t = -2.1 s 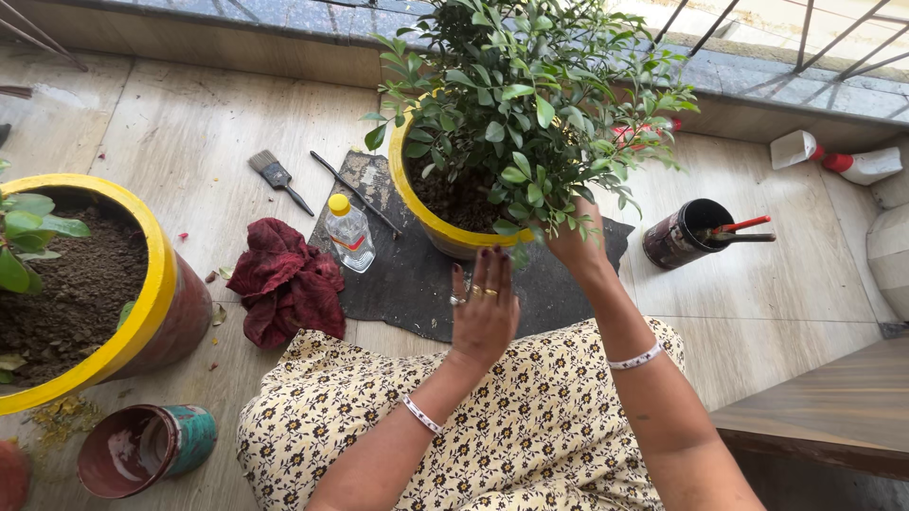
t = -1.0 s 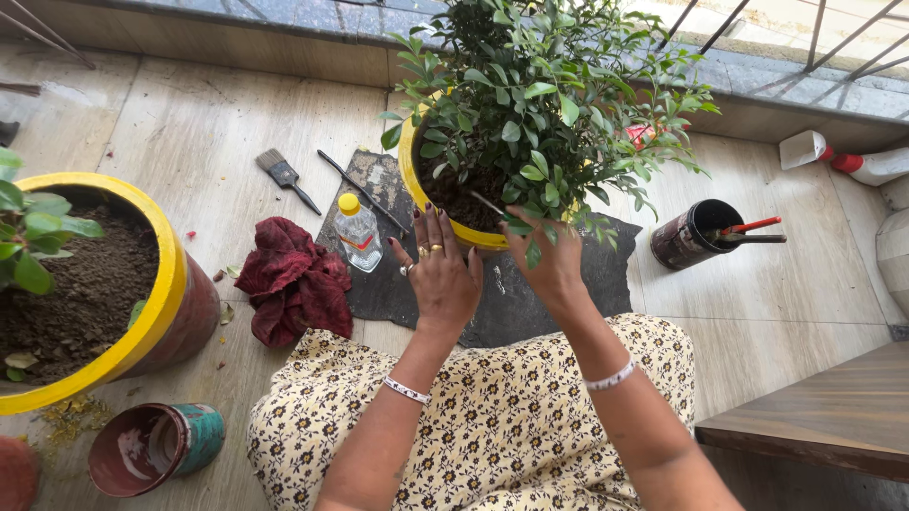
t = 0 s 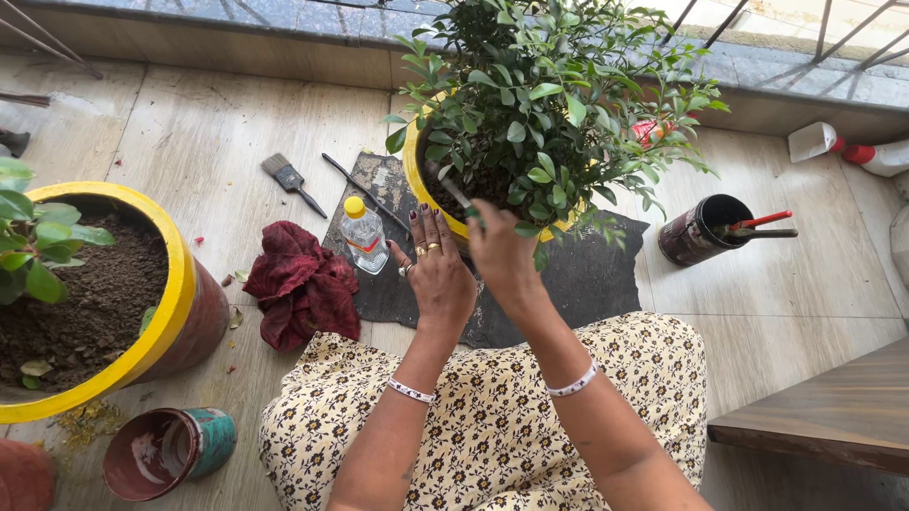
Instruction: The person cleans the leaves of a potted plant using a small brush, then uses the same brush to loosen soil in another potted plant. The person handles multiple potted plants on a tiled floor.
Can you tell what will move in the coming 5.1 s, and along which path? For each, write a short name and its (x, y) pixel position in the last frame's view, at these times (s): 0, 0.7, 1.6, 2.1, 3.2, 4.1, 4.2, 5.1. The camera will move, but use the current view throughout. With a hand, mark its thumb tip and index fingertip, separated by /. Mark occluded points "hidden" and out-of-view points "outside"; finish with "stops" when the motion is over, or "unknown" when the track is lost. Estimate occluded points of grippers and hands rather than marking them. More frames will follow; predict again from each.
green-handled screwdriver: (466, 204) (483, 198) hidden hidden (492, 203) (496, 213) (496, 231) (519, 213)
right hand: (473, 217)/(477, 201) (489, 209)/(491, 197) (554, 220)/(568, 220) (551, 214)/(561, 213) (493, 210)/(497, 197) (504, 232)/(506, 211) (508, 244)/(510, 225) (526, 223)/(541, 209)

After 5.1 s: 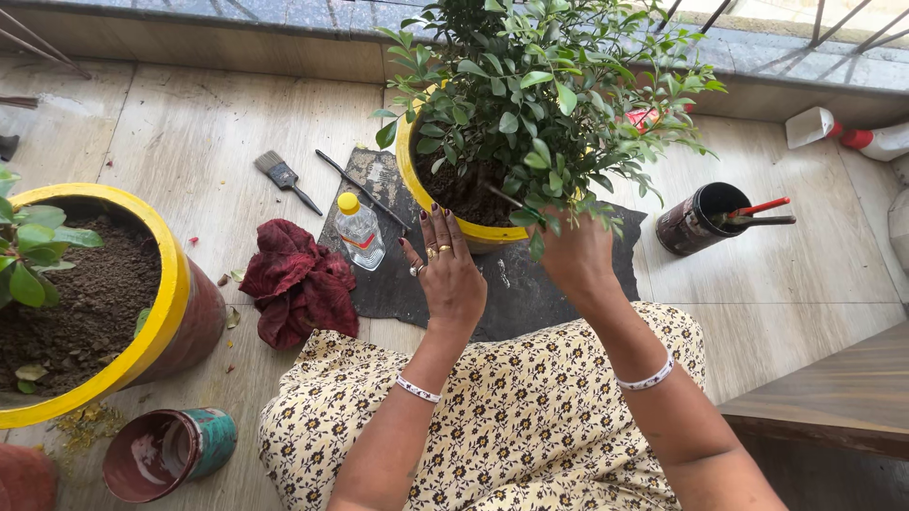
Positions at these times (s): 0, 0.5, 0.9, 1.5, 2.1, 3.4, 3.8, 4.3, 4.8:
green-handled screwdriver: (520, 206) (488, 211) (569, 221) (459, 195) (408, 194) hidden hidden hidden hidden
left hand: (460, 260)/(442, 211) (464, 256)/(435, 210) (466, 251)/(431, 209) (443, 235)/(421, 209) (406, 221)/(394, 196) (409, 144)/(417, 128) (411, 115)/(410, 117) (406, 125)/(407, 129) (400, 137)/(402, 133)
right hand: (527, 216)/(542, 201) (497, 225)/(500, 208) (553, 223)/(564, 212) (468, 220)/(472, 191) (461, 247)/(468, 217) (478, 237)/(487, 212) stops

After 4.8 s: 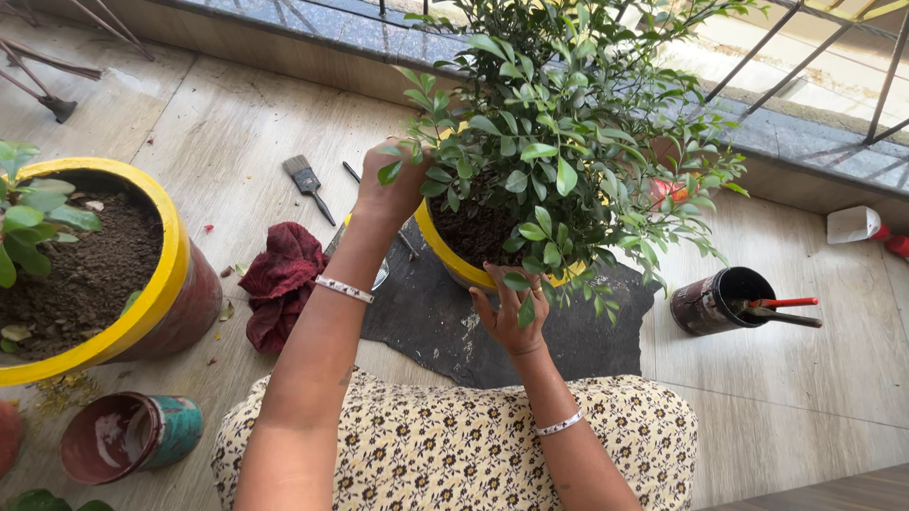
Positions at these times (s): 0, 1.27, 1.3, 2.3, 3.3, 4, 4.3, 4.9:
left hand: (419, 171)/(420, 167) (441, 188)/(446, 189) (437, 185)/(444, 184) (423, 188)/(423, 185) (440, 187)/(435, 170) (432, 180)/(440, 180) (428, 194)/(431, 199) (446, 196)/(445, 200)

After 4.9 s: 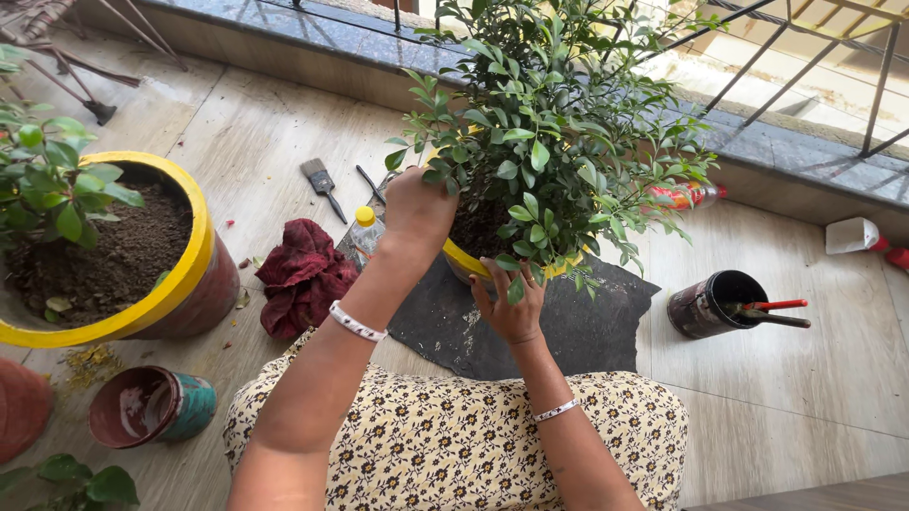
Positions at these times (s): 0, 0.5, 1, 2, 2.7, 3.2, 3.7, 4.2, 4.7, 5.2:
green-handled screwdriver: hidden hidden hidden hidden hidden (491, 276) (616, 246) (615, 259) (593, 274) (565, 273)
left hand: (446, 184)/(445, 189) (440, 191)/(443, 190) (462, 191)/(461, 201) (448, 175)/(447, 182) (431, 225)/(432, 223) (503, 297)/(461, 242) (503, 322)/(488, 271) (493, 315)/(485, 271) (489, 310)/(487, 268) (488, 309)/(485, 267)
right hand: (475, 274)/(484, 258) (476, 277)/(485, 259) (478, 279)/(486, 260) (474, 282)/(483, 262) (473, 282)/(483, 262) (479, 289)/(488, 264) (591, 250)/(627, 231) (592, 261)/(632, 254) (565, 269)/(605, 268) (546, 270)/(577, 272)

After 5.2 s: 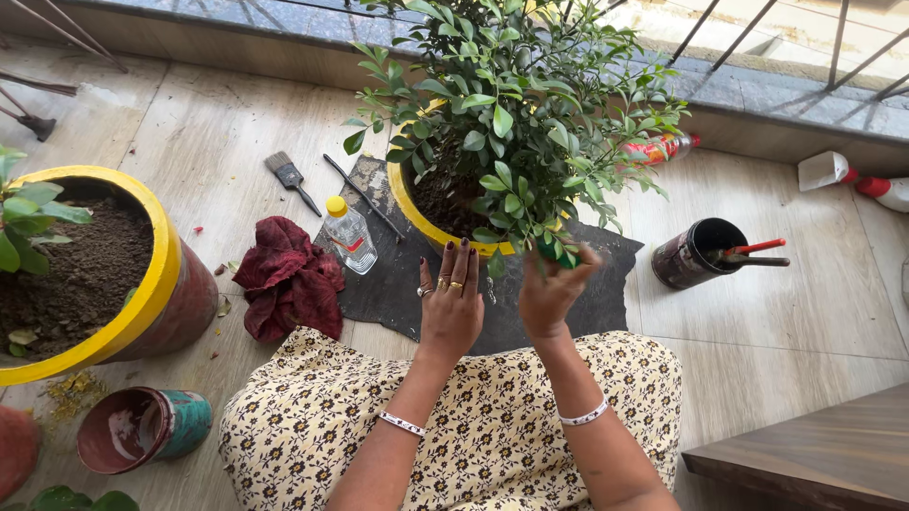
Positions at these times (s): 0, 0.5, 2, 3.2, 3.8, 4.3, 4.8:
green-handled screwdriver: (552, 248) (532, 249) (571, 221) (603, 202) (617, 196) (607, 205) (587, 215)
right hand: (533, 248)/(564, 246) (508, 244)/(541, 236) (543, 232)/(565, 212) (574, 203)/(607, 184) (579, 203)/(604, 185) (570, 214)/(605, 188) (569, 227)/(596, 192)

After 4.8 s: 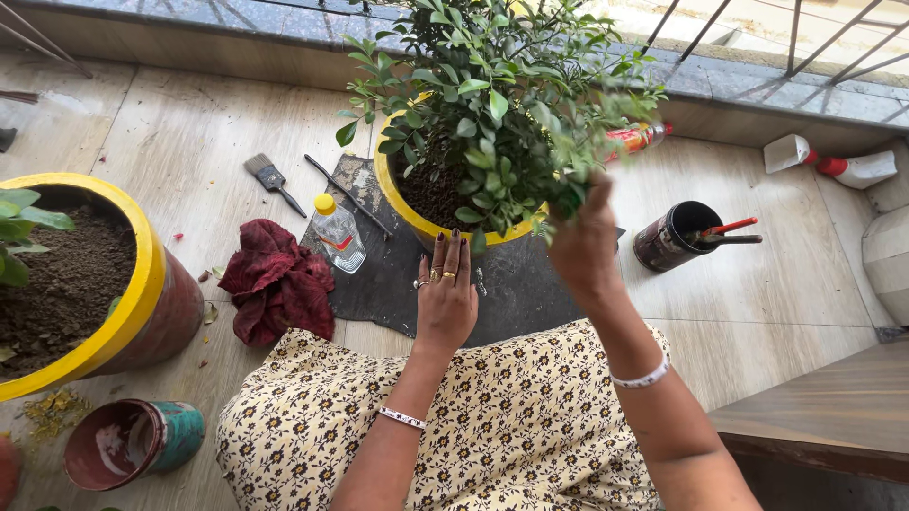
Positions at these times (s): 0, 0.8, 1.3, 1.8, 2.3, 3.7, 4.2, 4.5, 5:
green-handled screwdriver: (571, 196) (579, 205) (568, 210) hidden hidden (625, 158) (635, 128) hidden hidden
right hand: (555, 209)/(579, 173) (569, 211)/(590, 195) (565, 225)/(577, 201) (558, 218)/(563, 203) (566, 197)/(579, 169) (604, 163)/(612, 148) (626, 132)/(620, 124) (591, 166)/(597, 151) (611, 154)/(603, 151)

